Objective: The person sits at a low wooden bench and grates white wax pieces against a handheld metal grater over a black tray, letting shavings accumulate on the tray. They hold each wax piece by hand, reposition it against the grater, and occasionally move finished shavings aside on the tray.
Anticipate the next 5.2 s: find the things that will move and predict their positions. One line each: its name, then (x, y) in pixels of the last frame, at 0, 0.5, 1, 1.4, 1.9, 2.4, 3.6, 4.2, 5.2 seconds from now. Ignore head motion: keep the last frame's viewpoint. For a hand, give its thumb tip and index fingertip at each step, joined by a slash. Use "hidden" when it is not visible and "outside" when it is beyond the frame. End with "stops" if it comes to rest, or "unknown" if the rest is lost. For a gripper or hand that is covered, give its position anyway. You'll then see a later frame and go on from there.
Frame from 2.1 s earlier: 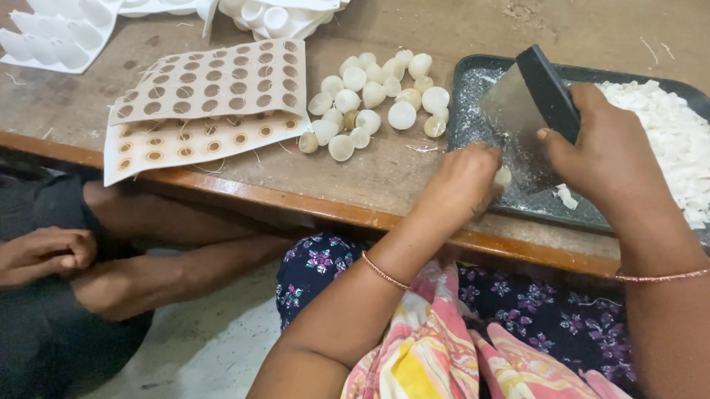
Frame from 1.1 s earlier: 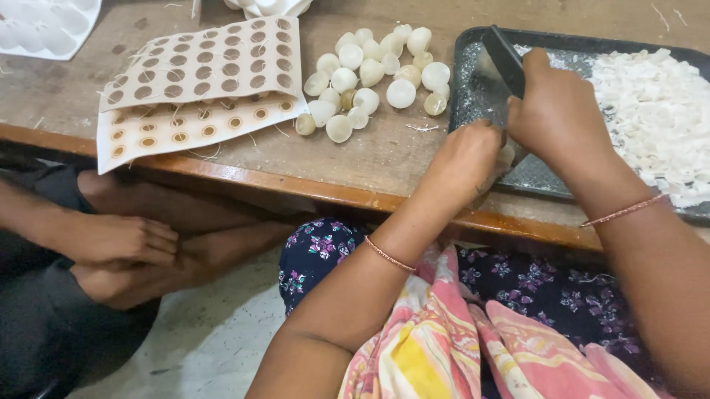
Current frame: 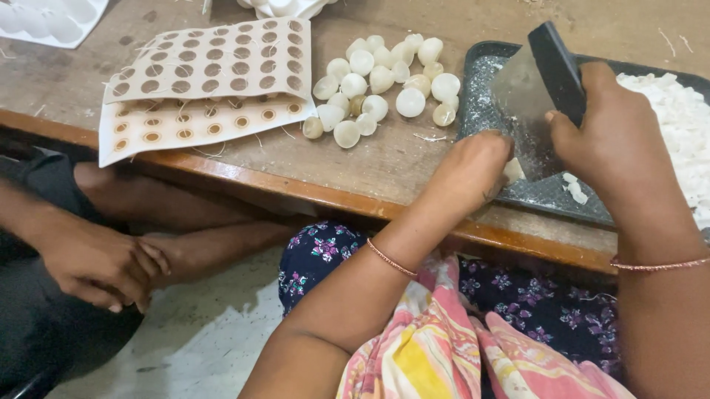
metal scraper with black handle: (535, 94) (537, 99) (523, 98) (521, 98) (516, 93) (505, 86) (563, 87) (533, 92) (570, 103)
left hand: (498, 172)/(498, 161) (502, 180)/(500, 166) (503, 180)/(498, 166) (502, 178)/(496, 162) (493, 169)/(496, 166) (496, 168)/(496, 163) (505, 168)/(509, 143) (507, 173)/(501, 152) (517, 179)/(503, 156)
right hand: (554, 120)/(582, 85) (558, 115)/(586, 91) (539, 110)/(561, 80) (538, 118)/(563, 90) (533, 109)/(557, 79) (519, 98)/(539, 73) (575, 104)/(601, 78) (548, 117)/(577, 84) (585, 119)/(609, 97)

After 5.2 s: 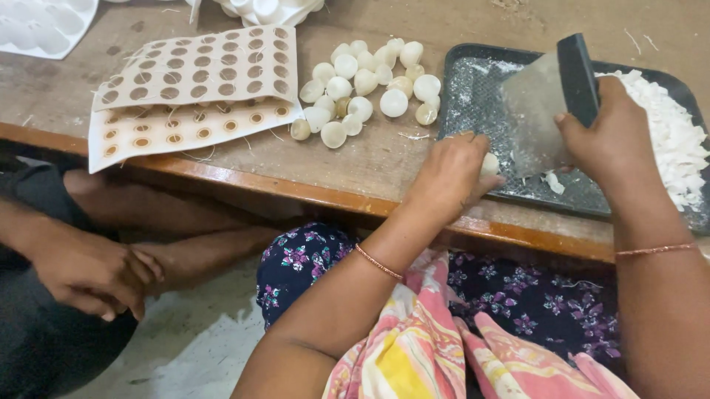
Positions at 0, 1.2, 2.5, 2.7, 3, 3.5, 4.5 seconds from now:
metal scraper with black handle: (547, 103) (498, 100) (581, 125) (546, 121) (528, 115) (501, 107) (499, 120)
right hand: (562, 119)/(584, 97) (521, 119)/(543, 92) (595, 137)/(622, 120) (562, 135)/(588, 109) (548, 134)/(571, 107) (522, 130)/(546, 100) (517, 143)/(538, 110)

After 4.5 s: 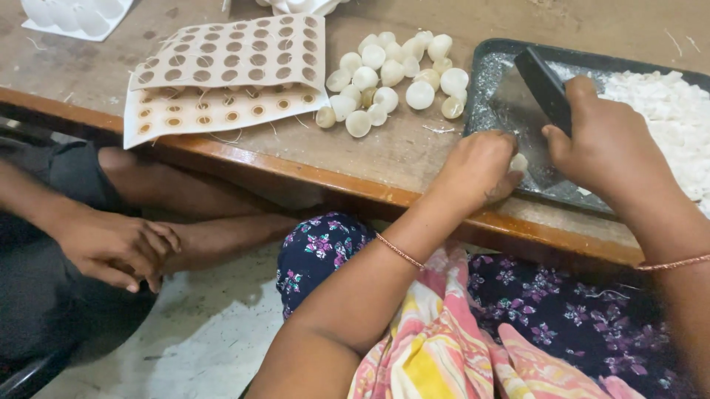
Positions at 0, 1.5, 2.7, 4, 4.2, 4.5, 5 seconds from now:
metal scraper with black handle: (532, 109) (553, 89) (514, 90) (560, 98) (547, 98) (519, 89) (558, 82)
left hand: (518, 173)/(507, 157) (516, 162)/(515, 141) (516, 164)/(510, 146) (507, 158)/(511, 147) (504, 159)/(507, 149) (519, 151)/(505, 148) (507, 159)/(511, 141)
right hand: (551, 133)/(576, 99) (572, 111)/(604, 83) (532, 103)/(553, 76) (577, 112)/(606, 95) (561, 114)/(590, 97) (534, 105)/(556, 82) (570, 105)/(593, 79)

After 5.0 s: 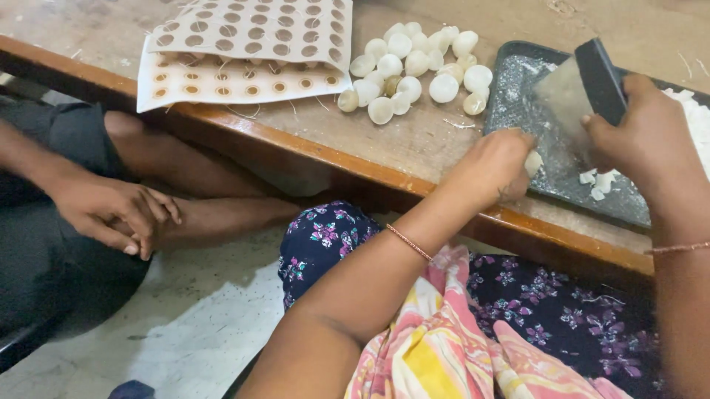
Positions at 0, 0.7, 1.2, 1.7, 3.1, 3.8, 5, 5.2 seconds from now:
metal scraper with black handle: (579, 98) (556, 94) (546, 92) (549, 92) (570, 97) (549, 93) (576, 92) (572, 92)
left hand: (521, 169)/(527, 152) (528, 168)/(525, 153) (528, 168)/(524, 154) (528, 164)/(525, 154) (528, 168)/(525, 150) (533, 166)/(528, 148) (525, 154)/(530, 153) (525, 155)/(530, 154)
right hand: (589, 121)/(613, 99) (574, 120)/(608, 85) (567, 112)/(596, 87) (568, 97)/(590, 69) (585, 119)/(621, 95) (565, 118)/(589, 88) (590, 117)/(623, 87) (587, 117)/(618, 85)

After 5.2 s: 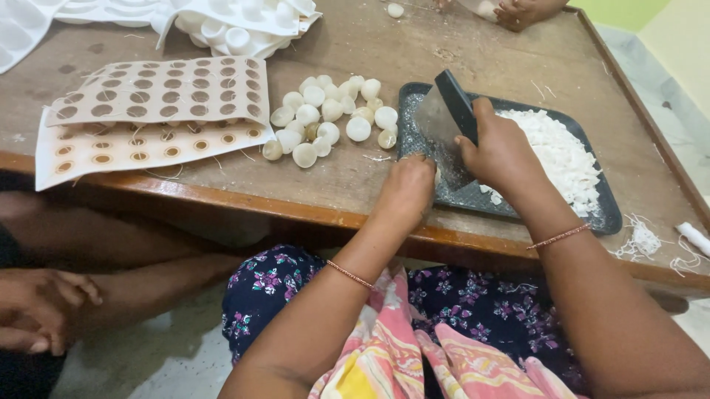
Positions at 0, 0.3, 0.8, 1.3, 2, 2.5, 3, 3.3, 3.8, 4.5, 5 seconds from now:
metal scraper with black handle: (446, 122) (434, 123) (438, 119) (461, 123) (436, 116) (412, 115) (418, 110) (438, 118) (445, 116) (470, 132) (533, 126)
small off-white wax piece: (436, 175) (434, 175) (434, 175) (432, 172) (430, 174) (430, 177) (430, 177) (428, 177) (431, 182) (430, 181) (425, 185)
left hand: (423, 175)/(428, 174) (421, 177)/(426, 174) (424, 174)/(428, 169) (424, 175)/(429, 165) (424, 178)/(423, 170) (420, 176)/(422, 171) (425, 175)/(423, 171) (424, 179)/(425, 168) (424, 186)/(428, 173) (433, 189)/(424, 172) (431, 189)/(427, 174)
right hand: (460, 141)/(477, 115) (449, 135)/(465, 116) (453, 134)/(469, 113) (474, 138)/(490, 119) (453, 135)/(471, 112) (429, 129)/(441, 111) (431, 129)/(447, 110) (450, 132)/(466, 110) (458, 136)/(477, 117) (482, 137)/(495, 121) (548, 145)/(566, 113)

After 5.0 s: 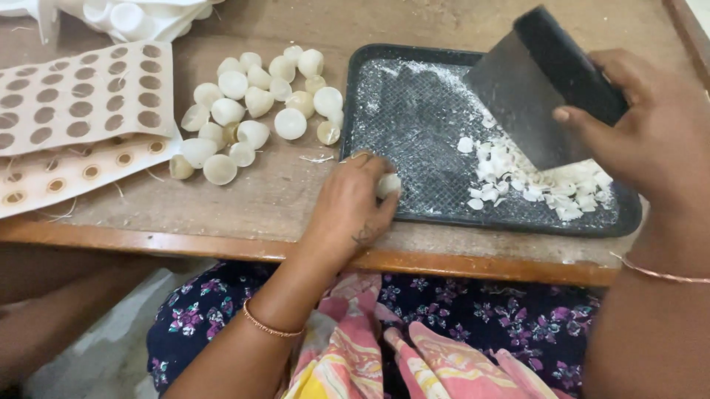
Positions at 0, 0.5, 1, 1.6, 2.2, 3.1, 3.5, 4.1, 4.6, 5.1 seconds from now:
metal scraper with black handle: (538, 91) (512, 155) (504, 94) (473, 99) (458, 102) (472, 99) (462, 105) (465, 104) (464, 110) (450, 107)
small off-white wax piece: (388, 186) (393, 182) (419, 180) (452, 185) stops
left hand: (395, 191)/(390, 171) (394, 190)/(392, 167) (421, 188)/(418, 169) (454, 193)/(444, 179) (452, 196)/(440, 186) (449, 193)/(444, 177) (452, 194)/(444, 175) (455, 197)/(443, 182) stops
right hand: (558, 117)/(587, 68) (539, 163)/(541, 129) (519, 125)/(548, 105) (490, 131)/(515, 102) (476, 130)/(499, 101) (489, 107)/(512, 82) (478, 124)/(498, 98) (484, 124)/(503, 100) (483, 128)/(505, 103) (470, 129)/(492, 101)

